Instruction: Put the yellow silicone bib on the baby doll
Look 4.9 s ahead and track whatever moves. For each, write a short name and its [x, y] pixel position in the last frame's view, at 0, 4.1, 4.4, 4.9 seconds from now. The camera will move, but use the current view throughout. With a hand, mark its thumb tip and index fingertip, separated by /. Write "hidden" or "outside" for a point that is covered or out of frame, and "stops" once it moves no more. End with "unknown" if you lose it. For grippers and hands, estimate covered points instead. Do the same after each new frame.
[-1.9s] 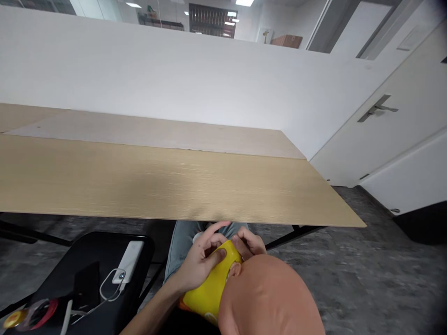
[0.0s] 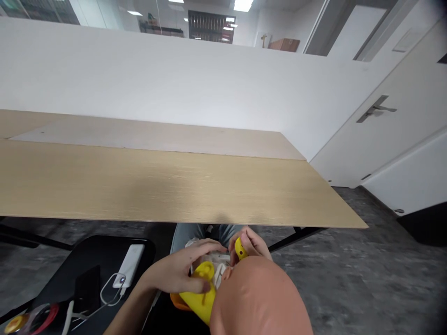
baby doll: [250, 298] [221, 181] stops
yellow silicone bib: [200, 294] [221, 169] [221, 167] [239, 165]
left hand: [211, 294]/[228, 252] [212, 158]/[208, 163] [210, 154]/[205, 160] [241, 144]/[240, 153]
right hand: [240, 232]/[234, 245] [239, 167]/[239, 168] [243, 161]/[240, 160] [243, 162]/[244, 153]

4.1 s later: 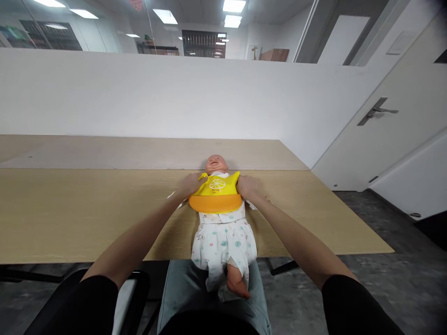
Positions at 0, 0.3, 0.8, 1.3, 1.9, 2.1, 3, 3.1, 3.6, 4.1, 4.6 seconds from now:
yellow silicone bib: [217, 192] [217, 191] [233, 206] [281, 219] [324, 230] stops
white patterned baby pants: [223, 249] [223, 249] [223, 249] [228, 249] [225, 250] [223, 252] [224, 277] [225, 278] [226, 283] [224, 281] [221, 284]
left hand: [207, 177]/[204, 182] [205, 173]/[200, 180] [235, 172]/[235, 178] [209, 235]/[215, 232] [215, 233]/[212, 238] [216, 239]/[212, 242] [222, 303]/[216, 291] [220, 303]/[216, 292] [224, 311]/[228, 291] [237, 252]/[223, 256] [235, 247]/[228, 256]

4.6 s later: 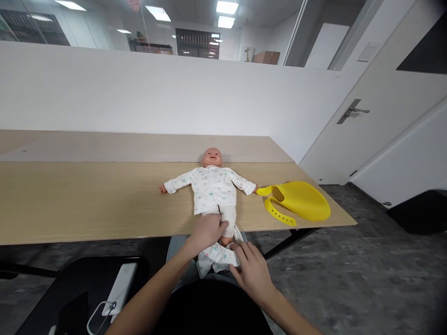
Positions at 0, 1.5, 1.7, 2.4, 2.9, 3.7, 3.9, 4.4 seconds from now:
white patterned baby pants: [217, 258] [226, 256] [227, 257] [226, 258] [220, 235] [226, 234] [224, 241] [221, 244]
left hand: [228, 220]/[222, 229] [227, 265]/[225, 255] unknown
right hand: [233, 262]/[230, 248] [239, 262]/[233, 246] [241, 264]/[235, 248] [243, 265]/[246, 260] [230, 222]/[234, 218] [228, 200]/[234, 202] [225, 219]/[229, 217] [219, 226]/[221, 222]

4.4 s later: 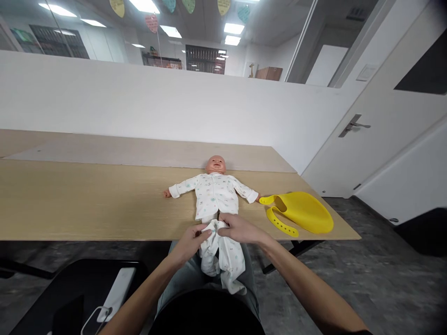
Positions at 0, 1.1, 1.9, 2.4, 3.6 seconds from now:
white patterned baby pants: [223, 250] [222, 244] [217, 239] [216, 235] [216, 225]
left hand: [215, 231]/[215, 237] [210, 225]/[212, 228] [195, 217]/[189, 225] [196, 212]/[192, 218] [203, 190]/[198, 197]
right hand: [221, 233]/[222, 229] [224, 222]/[225, 219] [227, 217]/[234, 217] [235, 210]/[239, 214] [230, 188]/[232, 193]

